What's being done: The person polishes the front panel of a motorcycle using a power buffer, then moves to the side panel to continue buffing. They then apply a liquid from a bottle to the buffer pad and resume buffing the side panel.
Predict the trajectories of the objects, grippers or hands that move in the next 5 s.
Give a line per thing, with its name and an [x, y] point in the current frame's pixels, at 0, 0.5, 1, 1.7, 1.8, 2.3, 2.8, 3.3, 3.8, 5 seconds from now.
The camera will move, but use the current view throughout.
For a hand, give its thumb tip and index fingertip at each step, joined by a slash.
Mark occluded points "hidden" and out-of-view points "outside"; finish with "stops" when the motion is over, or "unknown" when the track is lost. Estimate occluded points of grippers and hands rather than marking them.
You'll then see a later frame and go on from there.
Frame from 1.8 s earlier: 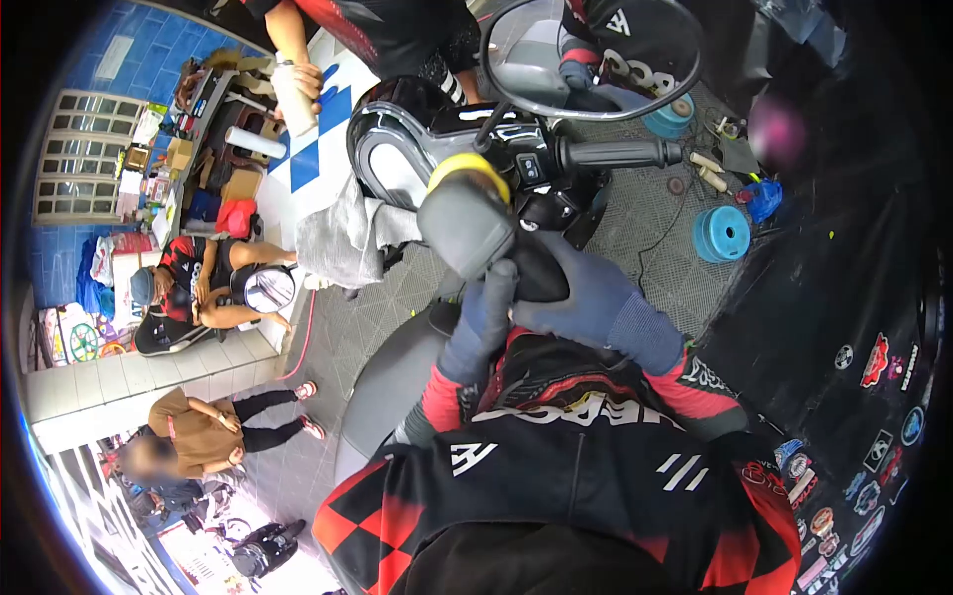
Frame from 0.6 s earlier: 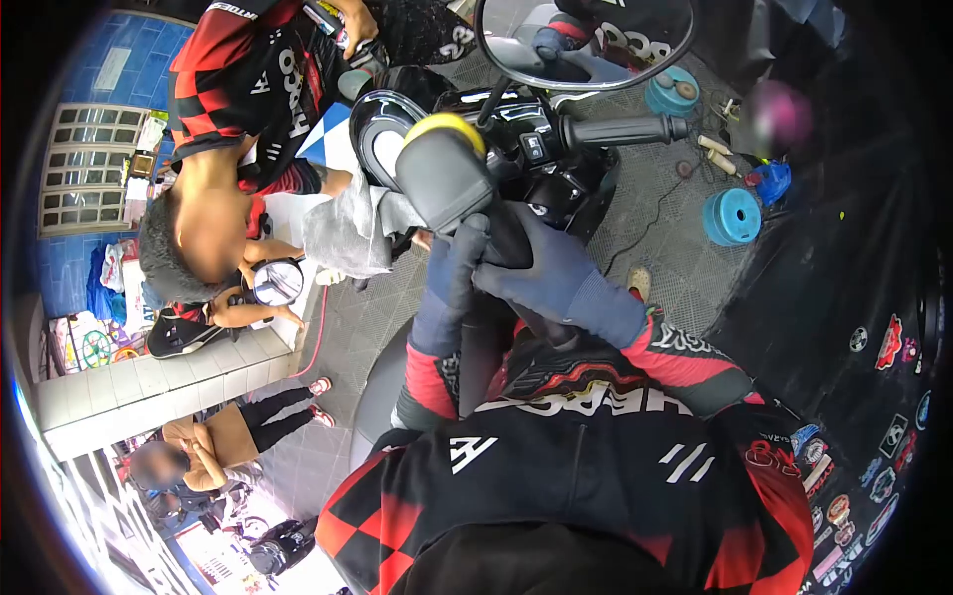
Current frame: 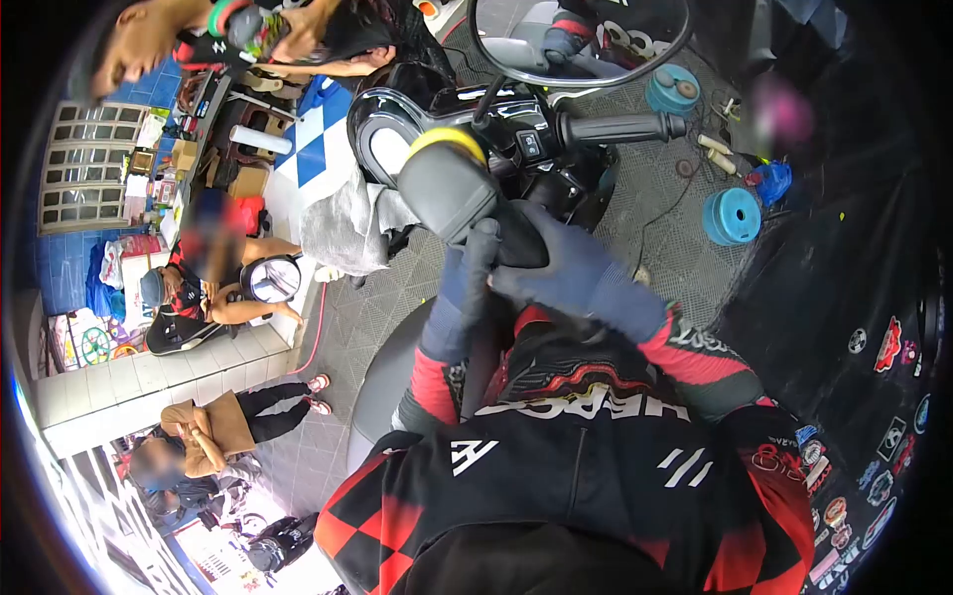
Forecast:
black and grey power buffer: [462, 201] [474, 226] [478, 244] [443, 188] [434, 194] [477, 226] [456, 207] [510, 239] [579, 206] [570, 170]
yellow foam buffing pad: [445, 146] [449, 165] [464, 178] [421, 128] [421, 138] [454, 155] [436, 152] [483, 173] [506, 158] [499, 147]
left hand: [481, 218]/[490, 205] [500, 253]/[498, 231] [498, 264]/[501, 230] [452, 209]/[471, 194] [455, 216]/[477, 197] [511, 253]/[517, 223] [490, 238]/[501, 218] [537, 268]/[541, 242] [613, 253]/[597, 232] [595, 208]/[611, 169]
right hand: [499, 288]/[510, 213] [498, 299]/[514, 225] [506, 312]/[527, 235] [455, 263]/[480, 185] [466, 269]/[484, 195] [511, 292]/[530, 206] [478, 285]/[501, 212] [530, 313]/[546, 233] [590, 299]/[584, 236] [600, 267]/[615, 180]

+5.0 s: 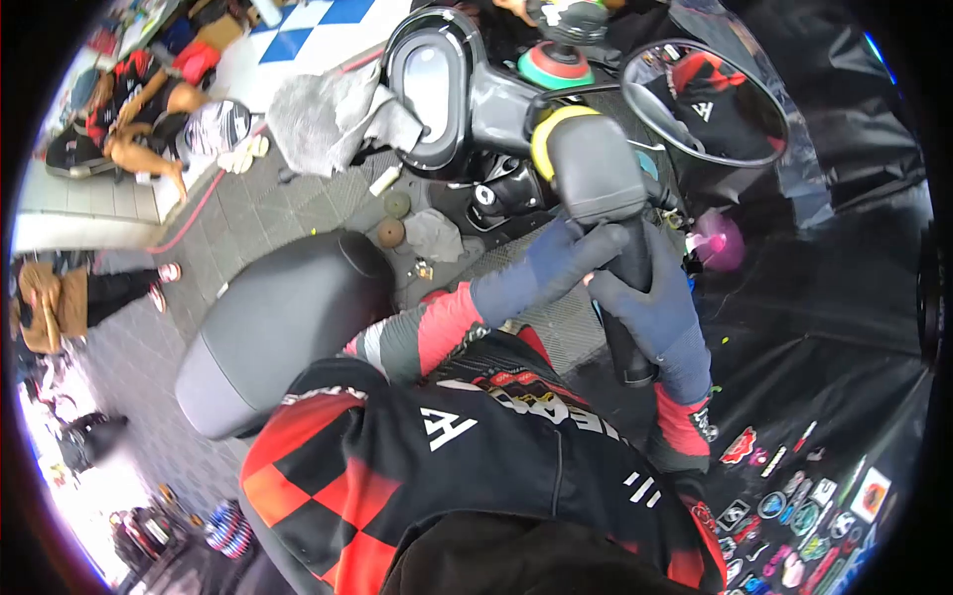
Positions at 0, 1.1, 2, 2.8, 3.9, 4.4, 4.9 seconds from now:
black and grey power buffer: [603, 190] [506, 227] [518, 248] [511, 231] [462, 249] [497, 237] [514, 237]
yellow foam buffing pad: [560, 137] [490, 156] [520, 175] [473, 185] [455, 188] [472, 187] [494, 190]
left hand: [614, 229]/[625, 209] [529, 273]/[533, 240] [507, 282]/[529, 234] [518, 268]/[477, 254] [491, 283]/[485, 255] [503, 278]/[499, 236] [519, 271]/[519, 244]
right hand: [596, 274]/[624, 218] [515, 291]/[541, 226] [485, 277]/[517, 234] [485, 272]/[476, 264] [477, 274]/[498, 228] [466, 279]/[466, 262] [484, 276]/[488, 250]

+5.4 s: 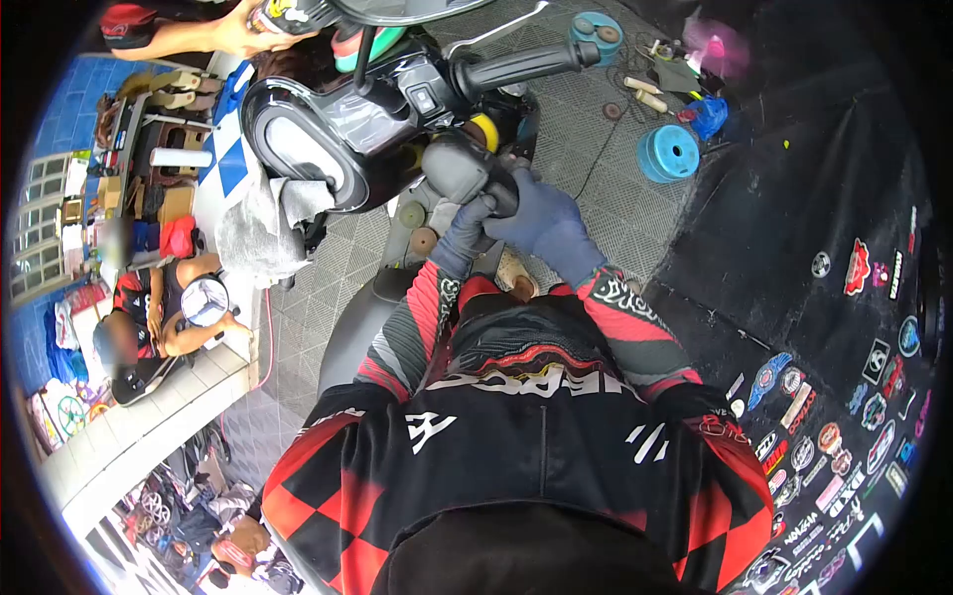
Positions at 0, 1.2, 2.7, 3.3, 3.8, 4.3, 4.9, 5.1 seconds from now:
black and grey power buffer: [463, 173] [768, 144] [662, 95] [671, 104] [674, 111] [651, 61] [707, 53] [734, 53]
yellow foam buffing pad: [482, 132] [775, 161] hidden [603, 13] stops
orange foam buffing pad: [608, 33] [608, 33] [608, 33] [608, 33] [630, 51] [640, 16] outside outside
left hand: [495, 199]/[513, 163] [755, 103]/[777, 153] [558, 52]/[566, 70] [571, 88]/[582, 104] [662, 98]/[674, 112] [643, 40]/[654, 56] [721, 68]/[708, 56] [743, 95]/[747, 68]
right hand: [494, 225]/[520, 164] [802, 147]/[769, 121] [636, 23]/[642, 21] [597, 17]/[610, 9] [630, 51]/[634, 55] [639, 12]/[623, 19] outside outside

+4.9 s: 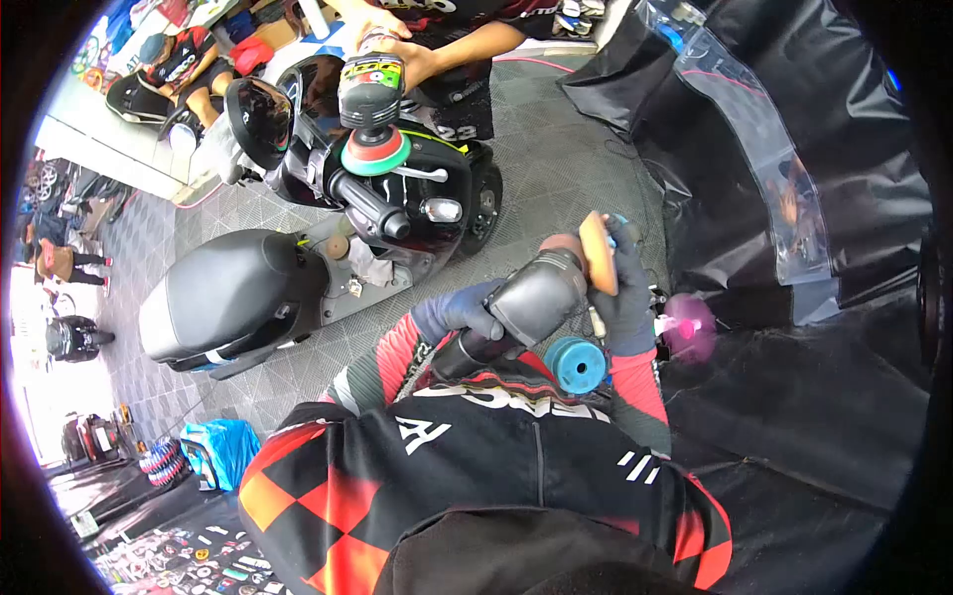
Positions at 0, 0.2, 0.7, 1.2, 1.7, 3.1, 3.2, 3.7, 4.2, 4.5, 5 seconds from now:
black and grey power buffer: [521, 308] [529, 324] [582, 344] [566, 348] [663, 302] [601, 344] [597, 346] [568, 336] [411, 359] [284, 369] [297, 313]
orange foam buffing pad: [599, 253] [642, 239] [632, 257] [641, 262] [576, 242] [496, 315] [495, 321] [470, 343] [337, 393] [228, 386] [267, 271]
left hand: [501, 325]/[536, 312] [490, 356]/[530, 344] [535, 395]/[590, 322] [517, 397]/[578, 344] [634, 392]/[641, 301] [493, 305]/[510, 240] [490, 312]/[502, 249] [469, 336]/[471, 287] [324, 377]/[331, 339] [215, 374]/[232, 332] [265, 313]/[317, 300]
right hand: [622, 249]/[606, 215] [627, 263]/[621, 225] [678, 314]/[638, 274] [649, 309]/[648, 279] [657, 380]/[608, 338] [603, 407]/[574, 343] [600, 410]/[571, 347] [582, 392]/[549, 343] [435, 406]/[424, 343] [298, 407]/[295, 350] [301, 349]/[304, 318]

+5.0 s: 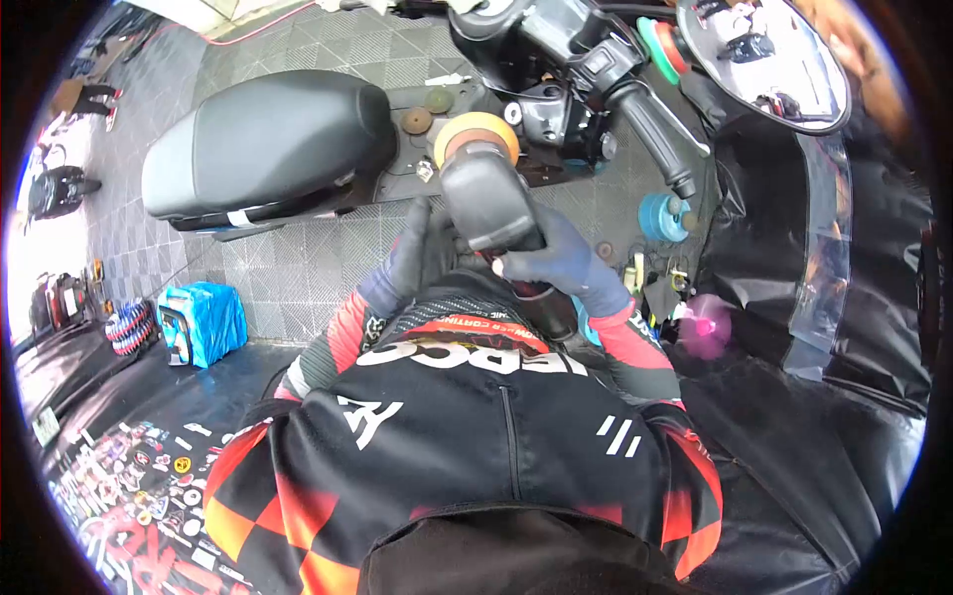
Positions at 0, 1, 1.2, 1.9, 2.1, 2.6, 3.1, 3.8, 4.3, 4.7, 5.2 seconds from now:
black and grey power buffer: [494, 208] [548, 134] [549, 135] [537, 148] [539, 170] [541, 124] [531, 140] [524, 168] [495, 167] [498, 189] [506, 195]
orange foam buffing pad: [476, 138] [547, 92] [542, 93] [538, 105] [547, 121] [545, 84] [545, 103] [555, 138] [541, 139] [538, 154] [532, 151]
left hand: [412, 187]/[479, 190] [553, 133]/[563, 144] [560, 134]/[565, 141] [549, 158]/[554, 158] [549, 186]/[552, 182] [555, 127]/[558, 136] [535, 156]/[542, 163] [517, 199]/[523, 193] [490, 192]/[501, 179] [484, 213]/[507, 181] [494, 205]/[495, 188]
right hand: [503, 262]/[487, 215] [535, 158]/[541, 148] [540, 155]/[548, 145] [526, 174]/[535, 156] [523, 196]/[536, 172] [527, 141]/[536, 130] [513, 167]/[526, 145] [508, 198]/[532, 173] [471, 180]/[522, 175] [477, 191]/[516, 185] [487, 211]/[521, 193]

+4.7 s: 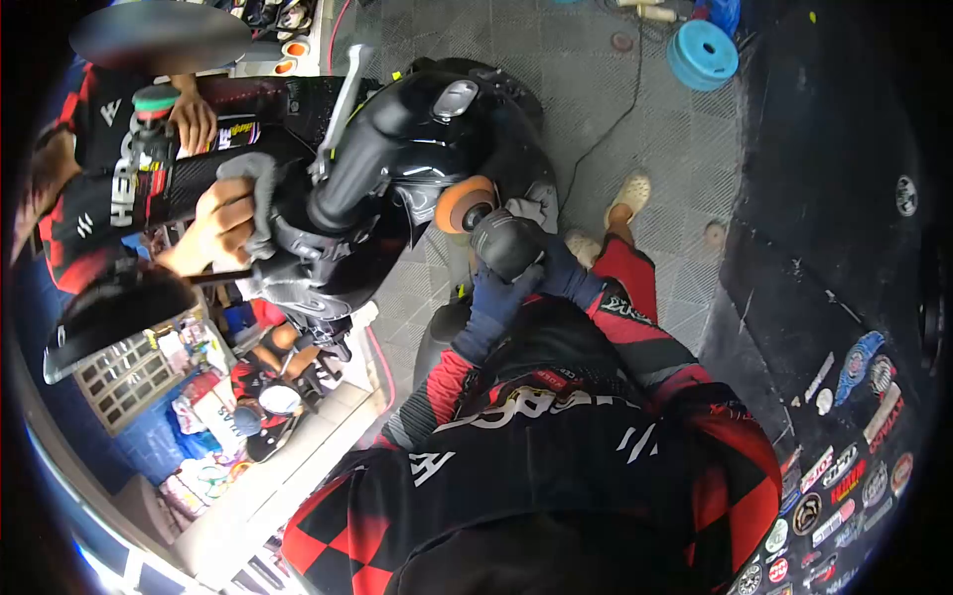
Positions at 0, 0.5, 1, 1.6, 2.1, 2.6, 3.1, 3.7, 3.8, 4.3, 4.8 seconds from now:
black and grey power buffer: [511, 248] [525, 228] [549, 185] [531, 210] [542, 185] [556, 185] [517, 207] [544, 180] [543, 182] [579, 148] [570, 176]
orange foam buffing pad: [466, 204] [467, 206] [504, 166] [484, 192] [508, 149] [526, 154] [474, 175] [499, 146] [490, 146] [542, 117] [539, 144]
left hand: [536, 268]/[506, 232] [532, 250]/[523, 229] [552, 191]/[545, 181] [531, 216]/[533, 214] [533, 198]/[532, 195] [545, 194]/[539, 189] [511, 218]/[508, 209] [530, 216]/[530, 191] [534, 213]/[522, 195] [568, 170]/[566, 152] [560, 189]/[558, 173]
right hand: [510, 276]/[505, 227] [538, 259]/[521, 211] [549, 202]/[543, 183] [535, 230]/[533, 195] [549, 194]/[543, 186] [563, 186]/[548, 190] [532, 220]/[531, 189] [557, 190]/[549, 166] [565, 185]/[554, 151] [580, 150]/[569, 156] [571, 178]/[562, 178]

